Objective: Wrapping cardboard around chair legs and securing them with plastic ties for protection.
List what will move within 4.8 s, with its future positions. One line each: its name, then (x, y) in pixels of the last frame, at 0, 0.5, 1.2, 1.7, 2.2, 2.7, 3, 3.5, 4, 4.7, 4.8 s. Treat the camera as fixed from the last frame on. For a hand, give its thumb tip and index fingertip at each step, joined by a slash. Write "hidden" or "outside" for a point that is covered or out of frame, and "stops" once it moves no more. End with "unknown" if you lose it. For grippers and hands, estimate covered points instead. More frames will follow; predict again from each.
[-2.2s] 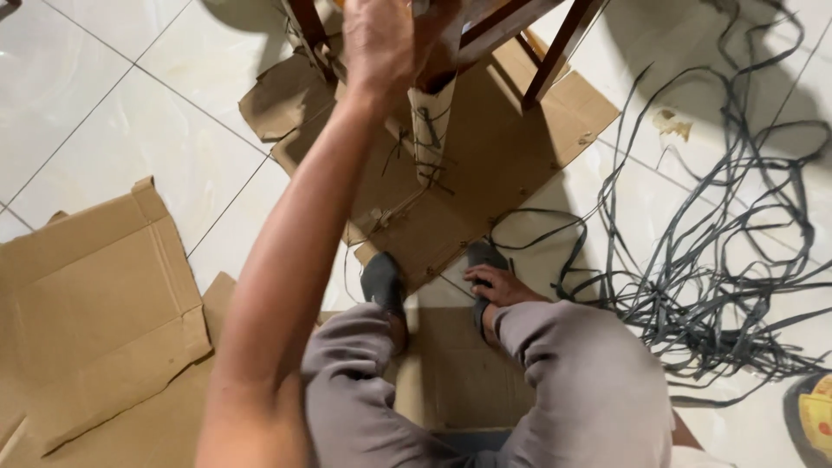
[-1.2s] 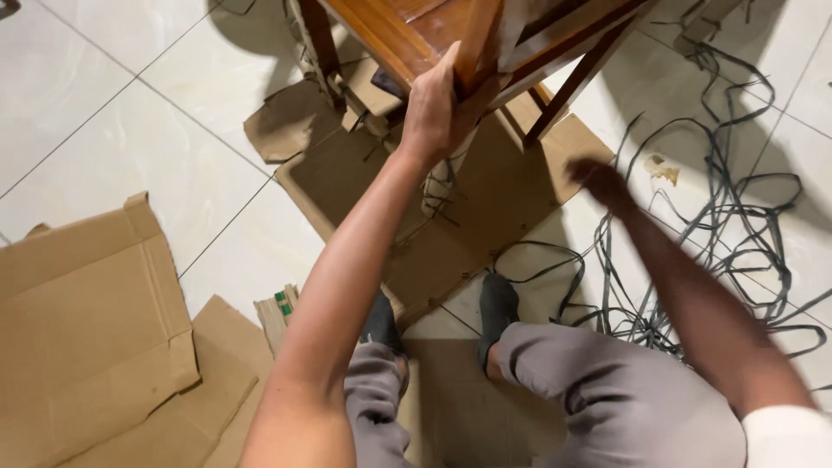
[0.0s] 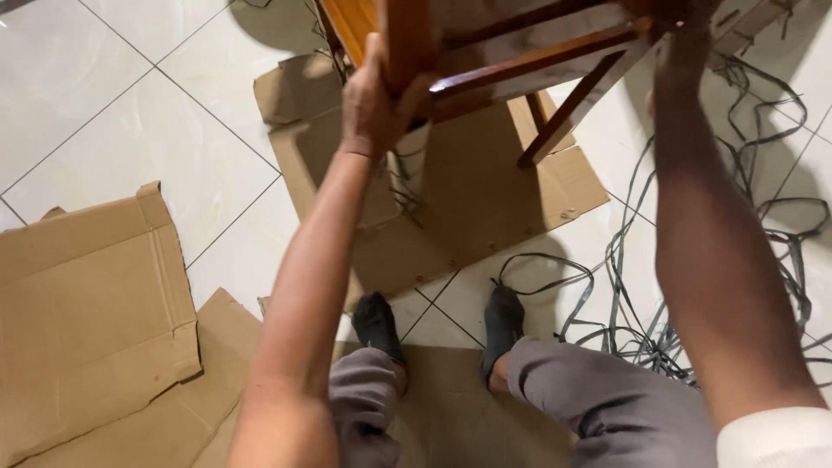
varnished wooden chair: (501, 39) (443, 22) (430, 28) (422, 33) (438, 40) (450, 59) (471, 60) stops
stapled cardboard mat: (442, 175) (433, 152) (411, 139) (402, 134) (388, 136) (376, 147) stops
rolled cardboard sleeve: (297, 304) (297, 304) (297, 304) (297, 304) (297, 304) (297, 304) (297, 304) (195, 326) (203, 324) (68, 323) (93, 326)
left hand: (426, 73)/(393, 46) (318, 12)/outside (423, 38)/(364, 11) (381, 21)/outside (357, 24)/outside (364, 112)/(363, 94) (347, 228)/(348, 225) (296, 316)/(268, 315) (273, 319)/(256, 322) (241, 308)/(237, 314) (247, 307)/(242, 312)
right hand: (711, 5)/outside (648, 22)/(615, 8) (600, 42)/(564, 57) (531, 57)/(526, 39) (494, 74)/(497, 50) (463, 109)/(494, 75) (373, 217)/(375, 191) (318, 291)/(316, 278) (363, 261)/(359, 251) (358, 294)/(354, 283) (343, 296)/(340, 284)

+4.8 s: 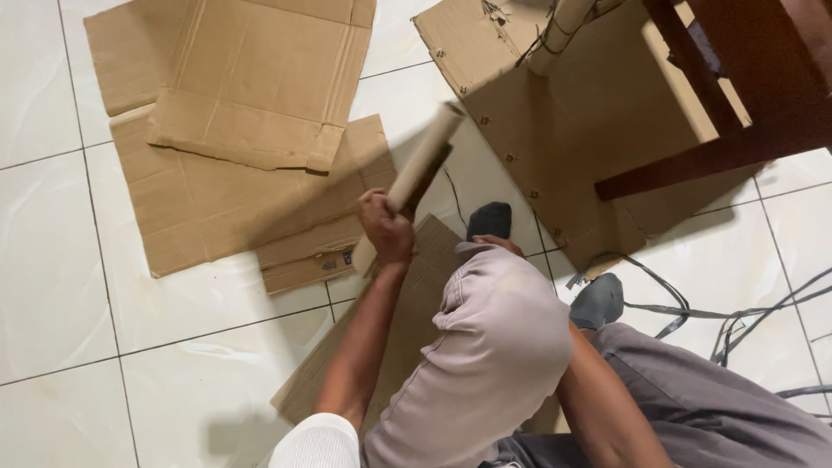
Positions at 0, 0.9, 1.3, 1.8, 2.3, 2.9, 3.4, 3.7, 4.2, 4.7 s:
varnished wooden chair: (754, 78) (754, 78) (754, 78) (754, 78) (754, 78) (754, 78) (754, 78) (754, 78) (754, 78) (683, 60)
rolled cardboard sleeve: (412, 179) (553, 159) (645, 155) (695, 200) (670, 197) (665, 194) (674, 193) (674, 194) (677, 198) (651, 206)
left hand: (398, 203)/(395, 206) (520, 218)/(518, 221) (626, 249)/(636, 238) (693, 218)/(734, 162) (704, 207)/(704, 158) (695, 203)/(688, 137) (707, 219)/(686, 149) (735, 212)/(713, 163) (760, 223)/(759, 163) (720, 218)/(713, 183)
right hand: (481, 244)/(480, 232) (536, 212)/(533, 186) (649, 202)/(647, 205) (720, 219)/(710, 210) (730, 199)/(727, 187) (683, 204)/(698, 196) (686, 214)/(677, 198) (675, 218)/(673, 212) (669, 222)/(667, 217) (658, 219)/(658, 216)

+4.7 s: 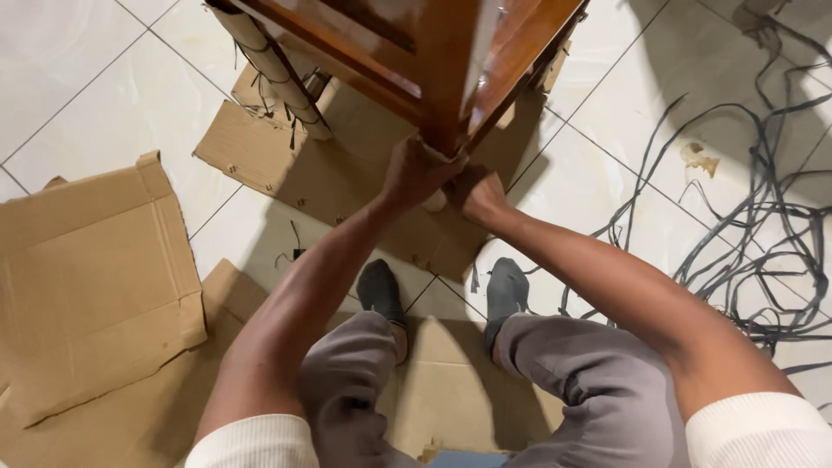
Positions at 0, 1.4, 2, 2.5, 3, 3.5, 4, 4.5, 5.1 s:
varnished wooden chair: (416, 45) (381, 78) stops
rolled cardboard sleeve: (438, 172) (416, 172) stops
tangle of black plastic ties: (741, 254) (741, 254) (741, 254) (741, 254) (741, 254) (724, 340) (690, 248) (675, 251) (675, 251)
single black plastic tie: hidden hidden hidden hidden hidden hidden hidden (663, 355) (691, 324)
left hand: (462, 160)/(445, 136) (433, 239)/(418, 222) (483, 254)/(493, 232) (545, 274)/(556, 259) (538, 284)/(548, 270) (532, 289)/(532, 278) (535, 285)/(535, 276) (528, 280)/(530, 270) (602, 258)/(627, 241)
right hand: (443, 180)/(445, 177) (463, 212)/(480, 183) (607, 244)/(624, 232) (712, 299)/(728, 299) (775, 376)/(788, 403) (764, 367)/(770, 408) (650, 254)/(647, 256) (671, 314)/(666, 317) (683, 266)/(671, 270)

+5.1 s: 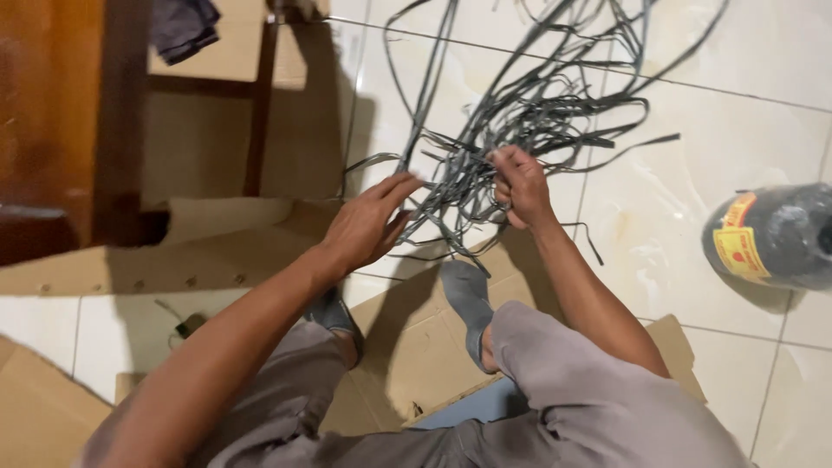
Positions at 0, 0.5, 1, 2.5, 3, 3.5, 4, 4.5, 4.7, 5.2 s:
rolled cardboard sleeve: (221, 218) (221, 218) (221, 218) (138, 188) (147, 197) (146, 197) (147, 198) (151, 201) (148, 202) (165, 211)
single black plastic tie: (533, 208) (367, 216) (285, 223) (125, 196) (124, 209) (149, 161) (183, 105) (146, 209) (115, 232) (157, 216)
left hand: (407, 215)/(419, 182) (337, 236)/(336, 237) (271, 246)/(269, 244) (130, 204)/(43, 189) (146, 192)/(79, 160) (135, 187)/(57, 168) (137, 189)/(70, 169) (151, 187)/(77, 163) (151, 196)/(86, 166) (174, 204)/(67, 172)
right hand: (500, 155)/(493, 164) (394, 204)/(402, 213) (303, 234)/(275, 174) (104, 223)/(107, 191) (109, 229)/(90, 199) (176, 158)/(148, 153) (201, 63)/(198, 54) (148, 217)/(137, 199) (89, 267)/(77, 218) (105, 240)/(104, 210)

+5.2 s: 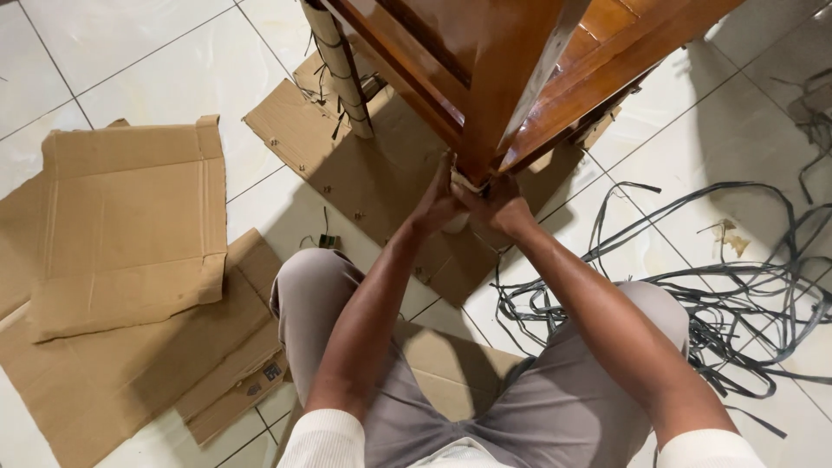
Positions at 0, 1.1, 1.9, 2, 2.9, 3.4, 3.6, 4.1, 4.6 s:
rolled cardboard sleeve: (460, 198) (454, 195) (459, 178) (461, 178) (453, 173) stops
single black plastic tie: (471, 199) (450, 186) (463, 184) (465, 184) (470, 181) (468, 179) (469, 180) (469, 187) (469, 191)
left hand: (477, 200)/(454, 142) (429, 177)/(440, 165) (445, 188)/(452, 177) (446, 187)/(453, 176) (454, 192)/(459, 180) (464, 202)/(463, 187) (467, 205)/(465, 190) (481, 208)/(480, 199) (484, 218)/(486, 208)
right hand: (455, 189)/(458, 174) (447, 188)/(450, 168) (462, 186)/(477, 169) (466, 188)/(480, 175) (478, 179)/(480, 154) (481, 182)/(486, 178) (474, 177)/(480, 171) (469, 178)/(470, 176) (469, 178)/(466, 176)

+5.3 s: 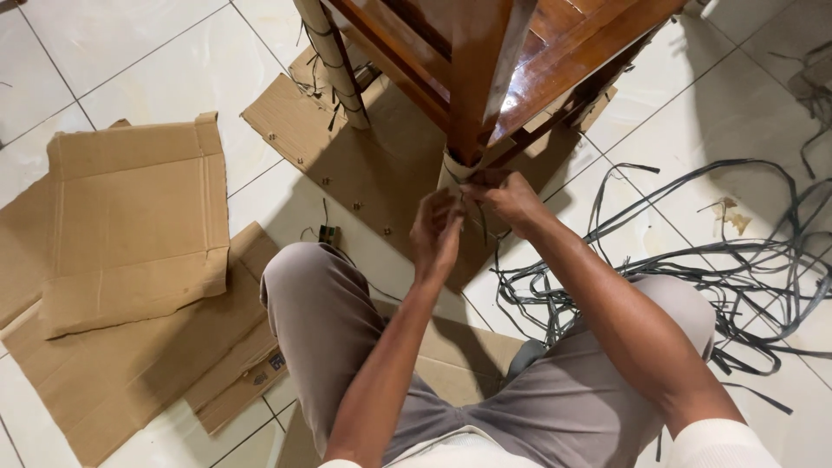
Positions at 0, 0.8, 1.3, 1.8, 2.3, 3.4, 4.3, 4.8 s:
left hand: (454, 211)/(446, 192) (457, 220)/(454, 211) (432, 193)/(440, 194) (431, 184)/(452, 187) (441, 193)/(454, 186) (443, 194)/(443, 192) (447, 205)/(461, 185) (455, 193)/(458, 184)
right hand: (465, 187)/(466, 183) (473, 205)/(464, 192) (463, 203)/(463, 195) (470, 197)/(467, 188) (472, 199)/(467, 188) (504, 170)/(492, 158) (484, 192)/(477, 187) (479, 199)/(480, 187)

